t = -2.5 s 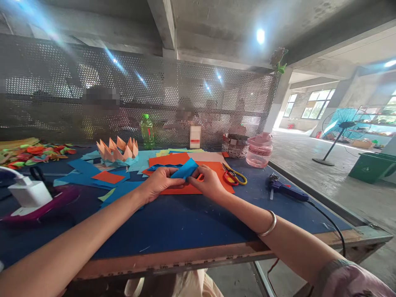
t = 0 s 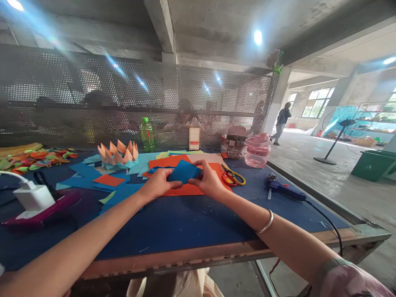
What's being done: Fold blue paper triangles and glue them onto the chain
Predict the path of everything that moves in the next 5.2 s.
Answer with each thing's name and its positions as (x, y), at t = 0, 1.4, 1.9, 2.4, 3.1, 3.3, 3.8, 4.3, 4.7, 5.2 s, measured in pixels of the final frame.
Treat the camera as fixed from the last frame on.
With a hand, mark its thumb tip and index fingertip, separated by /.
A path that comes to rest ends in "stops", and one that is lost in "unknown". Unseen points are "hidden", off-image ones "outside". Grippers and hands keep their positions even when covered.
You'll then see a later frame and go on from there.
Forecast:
blue paper square: (184, 172) (183, 169) (178, 166) (184, 169) (191, 166) (189, 167) (186, 165) stops
left hand: (187, 185)/(182, 180) (185, 182)/(182, 173) (182, 178)/(177, 172) (189, 181)/(184, 178) (179, 176)/(181, 153) (178, 176)/(188, 170) (184, 178)/(186, 177) (187, 177)/(185, 171) (188, 177)/(185, 166) (188, 177)/(182, 162)
right hand: (188, 182)/(193, 167) (191, 181)/(193, 162) (193, 174)/(197, 160) (188, 176)/(190, 179) (191, 174)/(192, 177) (190, 176)/(191, 177) (186, 179)/(190, 180) (185, 181)/(187, 180) stops

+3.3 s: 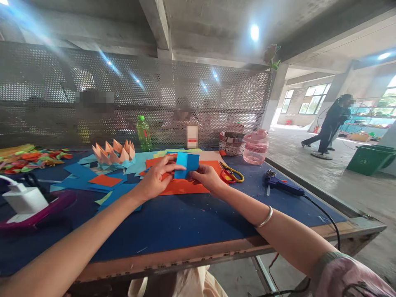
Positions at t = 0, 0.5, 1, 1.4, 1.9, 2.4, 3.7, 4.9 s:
left hand: (175, 175)/(186, 168) (182, 176)/(184, 176) (185, 176)/(183, 170) (186, 175)/(182, 164) (186, 176)/(179, 160) (184, 169)/(180, 160) (185, 175)/(182, 175) (185, 177)/(181, 178)
right hand: (188, 174)/(189, 176) (184, 177)/(188, 179) (183, 179)/(185, 178) (182, 180)/(184, 178) (181, 182)/(186, 178) (182, 179)/(186, 175) (178, 182)/(184, 175) (180, 182)/(184, 174)

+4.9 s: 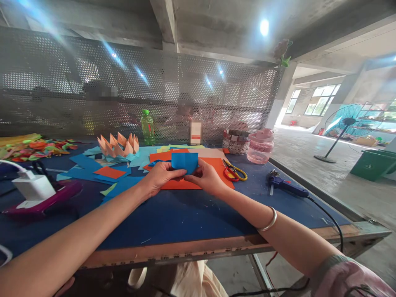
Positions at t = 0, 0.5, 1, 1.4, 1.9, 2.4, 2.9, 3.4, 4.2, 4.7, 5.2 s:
right hand: (184, 177)/(188, 169) (187, 175)/(189, 166) (184, 174)/(191, 173) (184, 174)/(191, 175) (183, 172)/(190, 177) (180, 178)/(185, 182) (182, 175)/(187, 180) (182, 174)/(188, 181) (182, 175)/(187, 182) (180, 179)/(188, 183) (182, 175)/(188, 179)

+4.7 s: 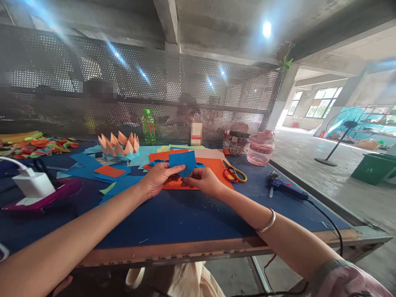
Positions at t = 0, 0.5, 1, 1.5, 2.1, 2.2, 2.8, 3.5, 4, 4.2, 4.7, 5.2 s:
blue paper square: (183, 163) (182, 161) (184, 161) (185, 162) (187, 162) (187, 162) (184, 161) (186, 163) (190, 167) (190, 169) (192, 169) (193, 169)
left hand: (188, 167)/(184, 171) (189, 171)/(184, 171) (190, 172)/(186, 172) (191, 176)/(186, 175) (193, 176)/(188, 178) (193, 177)/(188, 179) (192, 176)/(185, 178) (191, 176)/(184, 178) (192, 184)/(187, 184) (191, 186)/(187, 187) (190, 185)/(185, 186) (190, 181)/(181, 182)
right hand: (179, 179)/(187, 184) (182, 175)/(188, 179) (190, 170)/(188, 165) (189, 170)/(192, 172) (189, 169)/(193, 172) (189, 169)/(193, 172) (186, 173)/(190, 169) (196, 167)/(194, 160) (187, 177)/(193, 157) (186, 178)/(192, 157) (187, 176)/(192, 160) (188, 173)/(194, 161)

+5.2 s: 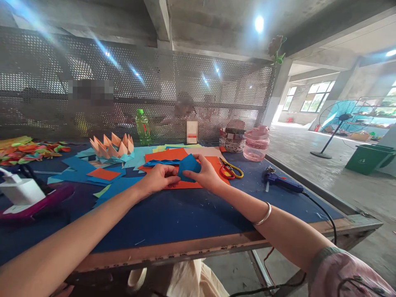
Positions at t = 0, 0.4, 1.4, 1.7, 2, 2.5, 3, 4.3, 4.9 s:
blue paper square: (189, 167) (190, 171) (178, 167) (178, 165) (180, 165) (180, 164) stops
left hand: (186, 180)/(177, 181) (186, 171)/(179, 174) (176, 162)/(175, 164) (179, 168)/(178, 166) (181, 169)/(180, 167) (183, 171)/(181, 167) (182, 169)/(180, 165) stops
right hand: (183, 172)/(189, 160) (186, 171)/(190, 159) (182, 175)/(179, 176) (182, 174)/(183, 174) (184, 172)/(187, 174) (184, 173)/(187, 175) (183, 170)/(188, 169) (183, 169)/(190, 162) (183, 169)/(191, 162)

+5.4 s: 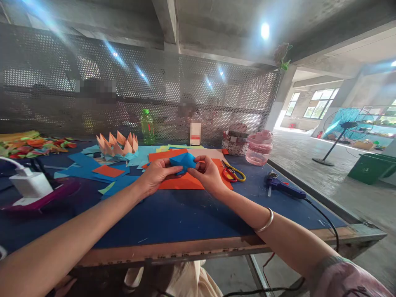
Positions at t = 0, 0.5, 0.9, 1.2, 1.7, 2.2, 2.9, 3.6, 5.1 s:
left hand: (187, 167)/(185, 163) (187, 168)/(184, 165) (189, 171)/(187, 171) (189, 174)/(185, 175) (189, 175)/(182, 177) (188, 173)/(175, 176) (184, 167)/(177, 170) (179, 164)/(177, 163) (186, 174)/(186, 168)
right hand: (189, 169)/(195, 162) (186, 171)/(194, 158) (186, 172)/(193, 160) (187, 171)/(194, 160) (186, 172)/(193, 161) (186, 172)/(193, 162) (186, 175)/(191, 163) (189, 178)/(189, 156) (187, 171)/(189, 171)

